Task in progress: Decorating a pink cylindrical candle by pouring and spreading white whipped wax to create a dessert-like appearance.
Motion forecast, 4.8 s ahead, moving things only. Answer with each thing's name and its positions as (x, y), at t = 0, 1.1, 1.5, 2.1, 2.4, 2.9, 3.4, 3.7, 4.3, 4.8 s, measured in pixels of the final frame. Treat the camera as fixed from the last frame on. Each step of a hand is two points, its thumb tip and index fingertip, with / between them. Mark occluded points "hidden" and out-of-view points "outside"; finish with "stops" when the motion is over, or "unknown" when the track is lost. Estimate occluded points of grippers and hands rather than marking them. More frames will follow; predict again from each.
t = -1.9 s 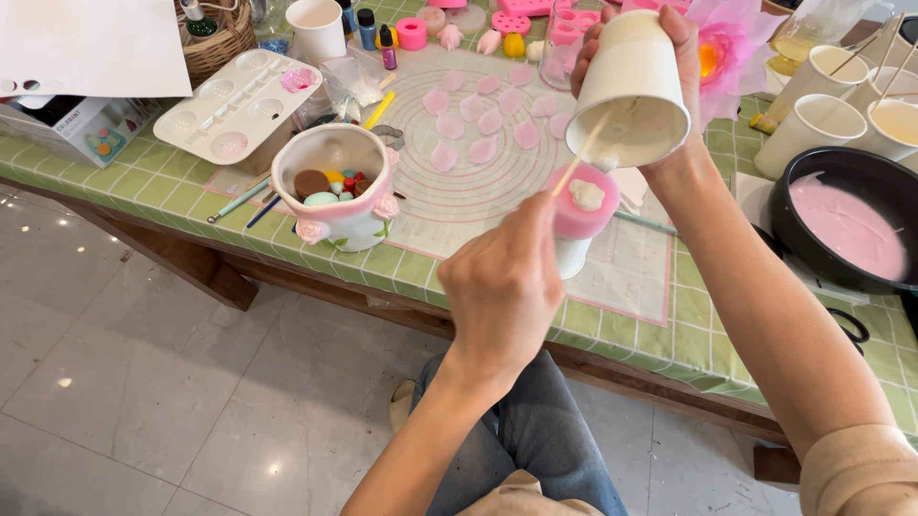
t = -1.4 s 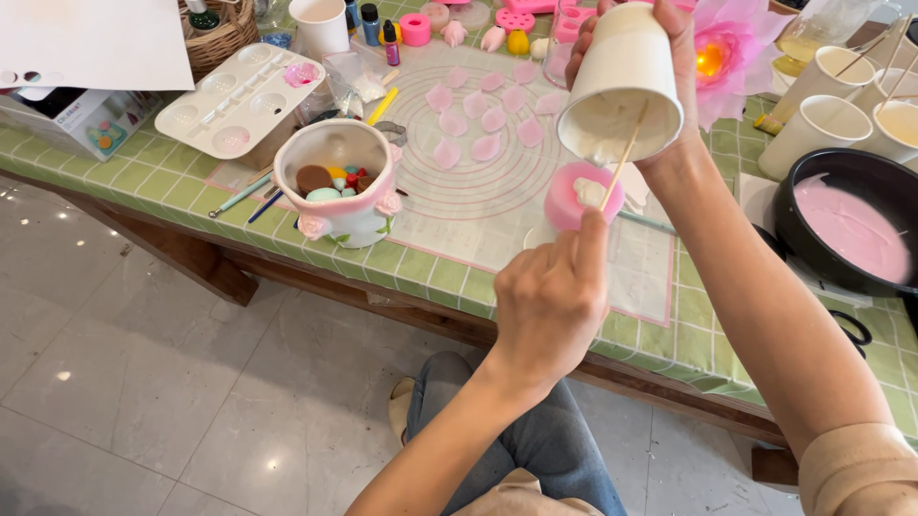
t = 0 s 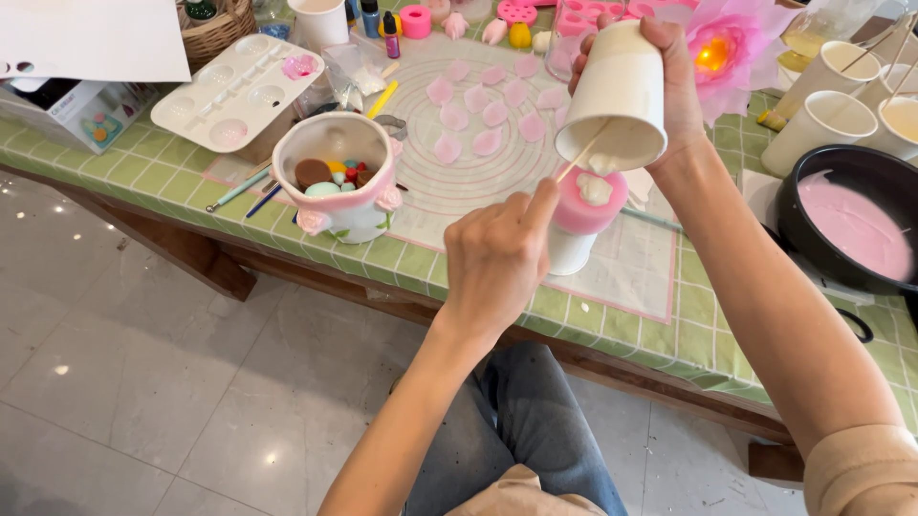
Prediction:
thin wooden stick: (571, 166) (549, 180) (543, 200) (523, 202) (528, 218) (550, 228) (525, 227) (509, 204) (546, 221) (550, 225)
left hand: (530, 218)/(548, 178) (530, 218)/(534, 197) (519, 235)/(519, 222) (499, 247)/(501, 231) (505, 257)/(509, 243) (510, 274)/(515, 257) (458, 253)/(465, 244) (449, 236)/(451, 226) (486, 252)/(495, 242) (489, 256)/(495, 247)
right hand: (648, 16)/(605, 15) (672, 21)/(620, 4) (669, 38)/(622, 8) (670, 38)/outside (681, 36)/outside (671, 43)/outside (677, 34)/(646, 6) (680, 26)/(652, 0) (678, 27)/(645, 1) (677, 28)/(646, 7)

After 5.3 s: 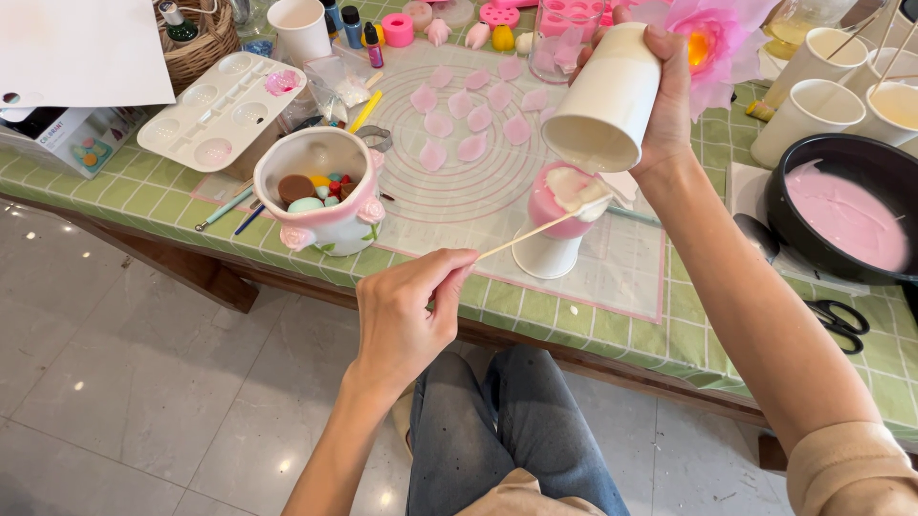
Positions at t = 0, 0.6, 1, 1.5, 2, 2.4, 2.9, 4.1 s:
thin wooden stick: (528, 235) (514, 229) (516, 228) (497, 218) (485, 216) (480, 218) (481, 216) (484, 243)
left hand: (463, 265)/(468, 256) (456, 264)/(462, 253) (459, 260)/(466, 251) (448, 248)/(450, 240) (438, 249)/(437, 249) (436, 252)/(434, 250) (437, 258)/(435, 256) (454, 289)/(452, 285)
right hand: (652, 28)/(622, 5) (653, 23)/(624, 6) (652, 20)/(622, 6) (650, 20)/(619, 6) (651, 20)/(622, 6) (653, 17)/(622, 3) (654, 19)/(622, 1) (666, 11)/(628, 25)

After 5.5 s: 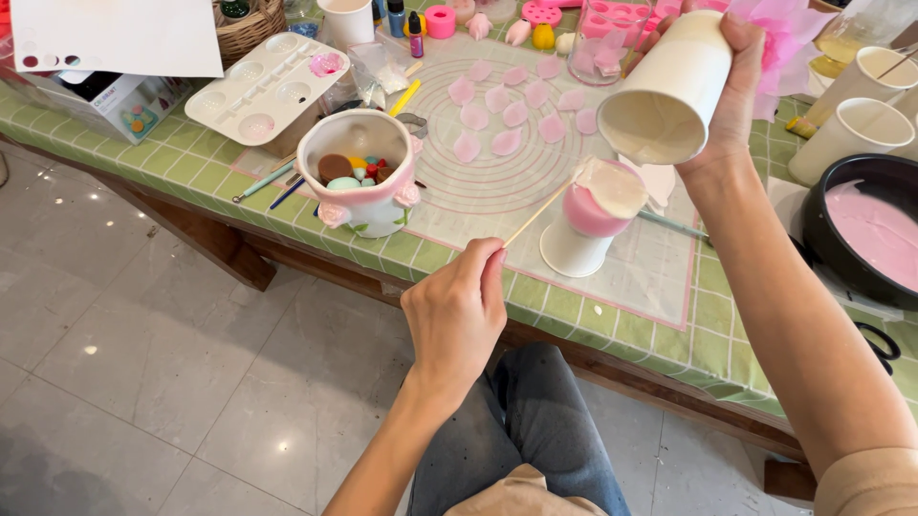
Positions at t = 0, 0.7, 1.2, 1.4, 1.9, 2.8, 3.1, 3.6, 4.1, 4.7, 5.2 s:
thin wooden stick: (535, 214) (558, 240) (568, 253) (568, 259) (559, 256) (556, 255) (572, 231) (608, 228) (607, 234) (542, 209) (526, 225)
left hand: (498, 251)/(494, 246) (502, 277)/(503, 266) (504, 287)/(506, 277) (502, 291)/(504, 283) (493, 284)/(497, 279) (488, 286)/(492, 281) (510, 264)/(515, 256) (532, 265)/(547, 251) (520, 272)/(552, 255) (482, 235)/(484, 230) (469, 244)/(471, 242)

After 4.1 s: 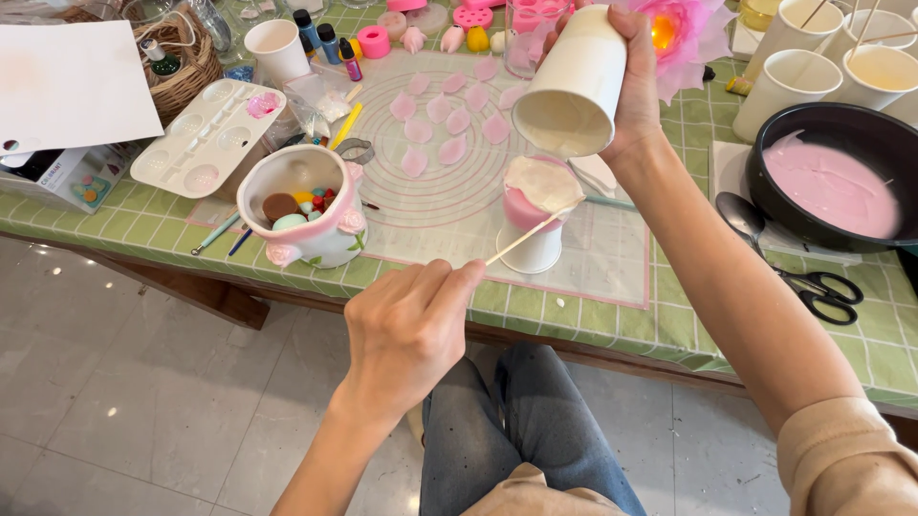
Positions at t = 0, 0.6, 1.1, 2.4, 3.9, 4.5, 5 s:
thin wooden stick: (528, 235) (478, 216) (467, 234) (471, 245) (460, 244) (451, 242) (448, 244)
left hand: (453, 285)/(477, 264) (424, 251)/(427, 246) (414, 262)/(417, 259) (417, 275)/(422, 274) (414, 266)/(410, 262) (406, 264)/(402, 262) (397, 264)/(395, 261)

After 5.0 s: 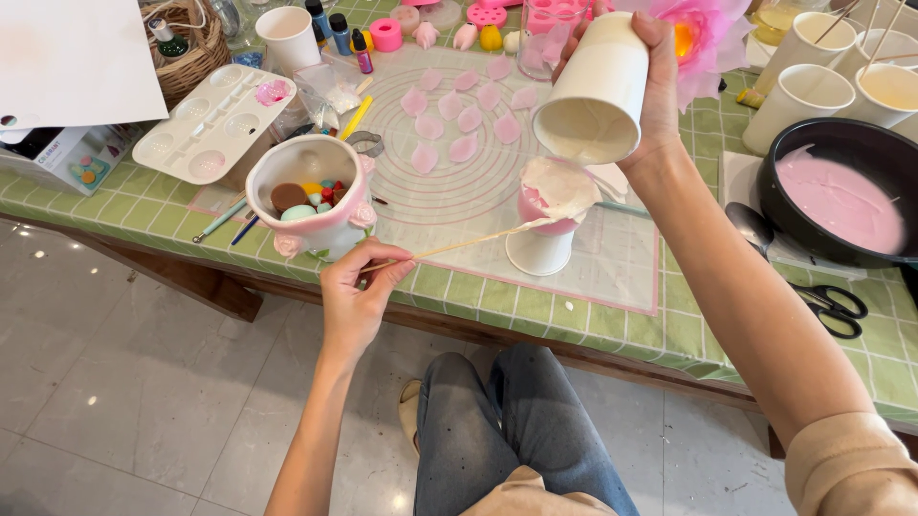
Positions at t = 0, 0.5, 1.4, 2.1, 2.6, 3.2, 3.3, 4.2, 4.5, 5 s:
white paper cup of whipped wax: (595, 87) (595, 88) (586, 92) (591, 85) (590, 78) (594, 68) (595, 74) (585, 86) (584, 80) (574, 83)
thin wooden stick: (460, 245) (453, 241) (499, 176) (579, 155) (561, 165) (558, 141) (541, 127) (538, 158) (531, 179) (557, 163)
left hand: (408, 263)/(406, 260) (402, 261)/(399, 258) (446, 223)/(442, 216) (567, 217)/(552, 203) (550, 235)/(549, 229) (537, 229)/(527, 203) (552, 209)/(525, 188) (521, 221)/(526, 195) (516, 232)/(519, 203) (531, 232)/(534, 220)
right hand: (641, 12)/(600, 6) (639, 13)/(602, 9) (615, 12)/(569, 20) outside/(568, 24) outside/(582, 17) outside/(578, 9) outside/(575, 11) outside/(532, 30) outside/(522, 33) outside/(537, 27)

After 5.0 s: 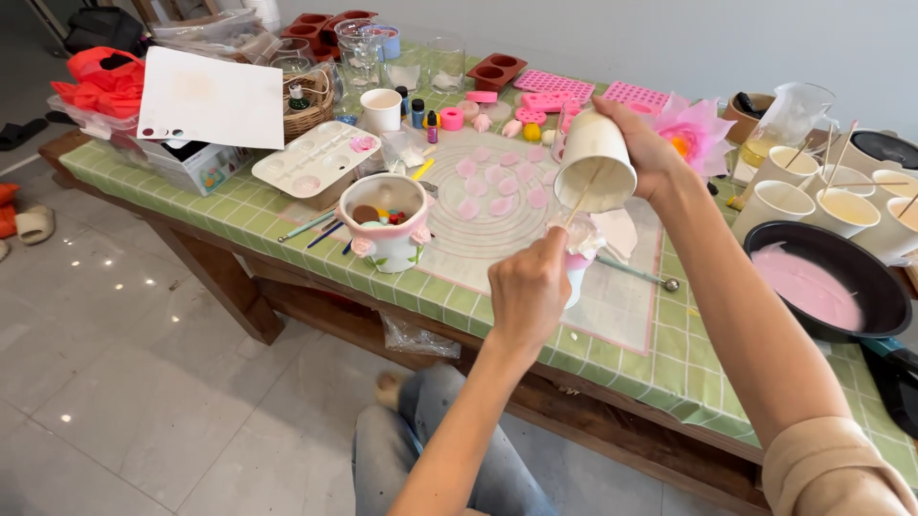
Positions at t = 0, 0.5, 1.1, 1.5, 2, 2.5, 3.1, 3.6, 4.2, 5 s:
white paper cup of whipped wax: (595, 162) (612, 152) (610, 154) (618, 145) (610, 159) (609, 157) (608, 154) (613, 166) (593, 178) (589, 181)
thin wooden stick: (579, 199) (574, 191) (550, 203) (570, 205) (554, 197) (555, 207) (564, 201) (545, 210) (532, 242) (527, 245)
left hand: (555, 246)/(559, 235) (559, 232)/(562, 220) (536, 244)/(539, 226) (551, 240)/(551, 238) (554, 236)/(546, 220) (532, 249)/(541, 227) (539, 247)/(546, 227) (520, 243)/(527, 228) (514, 267)/(511, 261) (508, 268)/(507, 267)
right hand: (593, 97)/(573, 122) (620, 94)/(593, 115) (637, 98)/(605, 105) (649, 86)/(613, 91) (644, 105)/(602, 113) (640, 105)/(592, 108) (637, 102)/(592, 104) (636, 117)/(600, 97) (611, 144)/(592, 90) (607, 142)/(586, 95)

